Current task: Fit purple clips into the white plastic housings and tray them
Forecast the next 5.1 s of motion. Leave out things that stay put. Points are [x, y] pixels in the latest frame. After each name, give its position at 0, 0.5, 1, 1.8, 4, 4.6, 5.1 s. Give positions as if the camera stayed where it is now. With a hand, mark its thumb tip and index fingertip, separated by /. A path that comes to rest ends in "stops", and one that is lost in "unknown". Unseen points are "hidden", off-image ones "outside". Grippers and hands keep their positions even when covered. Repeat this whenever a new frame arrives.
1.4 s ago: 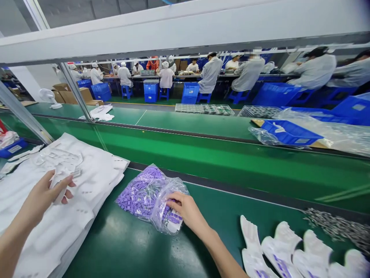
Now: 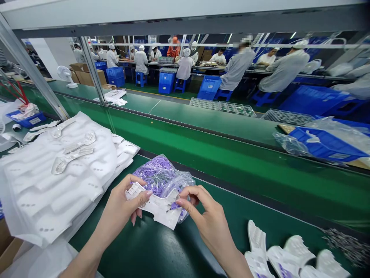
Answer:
white plastic housing: [157, 205] [157, 204] [159, 195] [163, 191] [263, 251] stops
white plastic housing: [69, 158] [69, 158] [69, 158] [69, 158] hidden [152, 191] [156, 196]
purple clip: [175, 205] [171, 204] [171, 202] [171, 198] [260, 266] stops
purple clip: hidden hidden hidden hidden hidden [180, 194] [169, 204]
left hand: [153, 188]/[144, 187] [146, 182]/[140, 182] [168, 201]/[165, 201] [167, 197]/[164, 192] unknown
right hand: [178, 196]/[180, 200] [169, 199]/[172, 181] [169, 196]/[171, 197] [173, 194]/[173, 195] [175, 204]/[174, 201] [186, 194]/[188, 199] [176, 200]/[177, 205]

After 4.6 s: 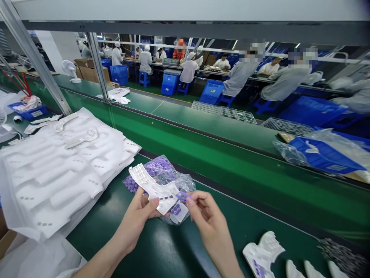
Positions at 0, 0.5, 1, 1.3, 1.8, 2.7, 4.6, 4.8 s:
white plastic housing: [156, 191] [160, 197] [162, 198] [162, 198] [162, 197] [165, 195] [249, 246] [249, 246]
white plastic housing: [83, 138] [83, 138] [83, 138] [83, 138] [83, 138] [83, 138] [79, 141] [112, 162]
purple clip: [183, 196] [170, 205] [171, 204] [170, 204] [169, 205] [172, 203] hidden [249, 262]
left hand: [159, 194]/[153, 178] [167, 201]/[160, 181] [170, 204]/[164, 191] [168, 203]/[164, 191] [169, 202]/[163, 194] [173, 202]/[167, 190] [74, 139]/[70, 143] [97, 157]/[96, 160]
right hand: [189, 197]/[190, 201] [178, 201]/[179, 207] [172, 200]/[174, 193] [171, 200]/[174, 196] [171, 201]/[172, 199] [175, 204]/[176, 196] unknown

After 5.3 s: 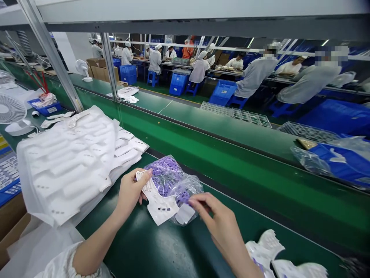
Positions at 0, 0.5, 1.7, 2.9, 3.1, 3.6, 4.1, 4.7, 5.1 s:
white plastic housing: [156, 201] [167, 206] [180, 195] hidden hidden [262, 251] stops
white plastic housing: hidden hidden hidden hidden [63, 119] [74, 135] [92, 162] [175, 181] [186, 186]
purple clip: [184, 198] [173, 212] [183, 206] hidden hidden hidden [252, 267] stops
purple clip: hidden hidden hidden hidden hidden hidden hidden [213, 186] [181, 200]
left hand: [153, 170]/[151, 178] [165, 173]/[162, 182] [181, 202]/[177, 204] [77, 136]/[78, 137] [67, 120]/[64, 119] unknown
right hand: [189, 199]/[187, 204] [180, 210]/[179, 210] [187, 202]/[187, 207] unknown

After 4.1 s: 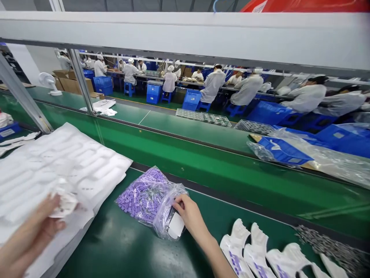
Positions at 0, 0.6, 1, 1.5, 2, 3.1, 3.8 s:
white plastic housing: [65, 197] [156, 199] [165, 201] [166, 202] [168, 204] stops
purple clip: hidden [196, 194] [169, 217] [171, 215] stops
left hand: [79, 200]/[81, 190] [153, 198]/[154, 187] [162, 203]/[163, 190] [173, 212]/[165, 192] [172, 214]/[166, 195] [171, 209]/[161, 189] [179, 213]/[169, 194]
right hand: [174, 202]/[176, 205] [196, 195]/[191, 195] [174, 215]/[174, 220] [177, 212]/[181, 209] [177, 215]/[175, 210] [175, 220]/[172, 206] [176, 218]/[175, 211]

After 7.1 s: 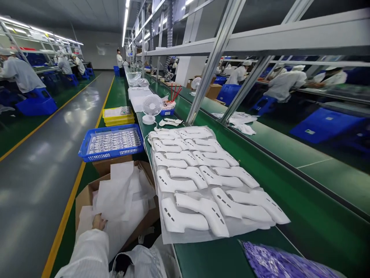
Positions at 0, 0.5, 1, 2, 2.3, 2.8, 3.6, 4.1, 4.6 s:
white plastic housing: [203, 210] [203, 210] [202, 215] outside outside outside outside outside outside
white plastic housing: [180, 219] [180, 219] [173, 215] outside outside stops
blue plastic tray of parts: [113, 142] [127, 152] [154, 171] stops

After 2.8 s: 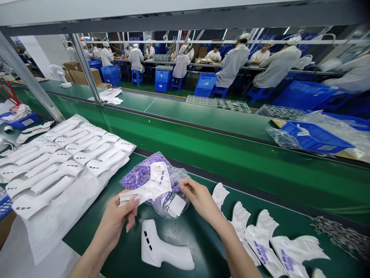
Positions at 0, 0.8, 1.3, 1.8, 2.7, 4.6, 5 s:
white plastic housing: [151, 188] [148, 204] [148, 196] [151, 195] [151, 192] hidden hidden
white plastic housing: [162, 249] [162, 249] [162, 249] [162, 249] [162, 249] hidden [130, 221]
purple clip: [176, 188] [157, 208] [157, 204] [158, 203] [160, 201] hidden hidden
left hand: [140, 194]/[134, 204] [129, 183]/[127, 198] [152, 200]/[148, 195] [155, 202]/[154, 208] [160, 201]/[155, 199] unknown
right hand: [182, 183]/[181, 189] [163, 200]/[164, 207] [162, 197]/[166, 183] [160, 200]/[162, 194] [162, 201]/[164, 192] [224, 227]/[217, 219] [167, 196]/[169, 193]

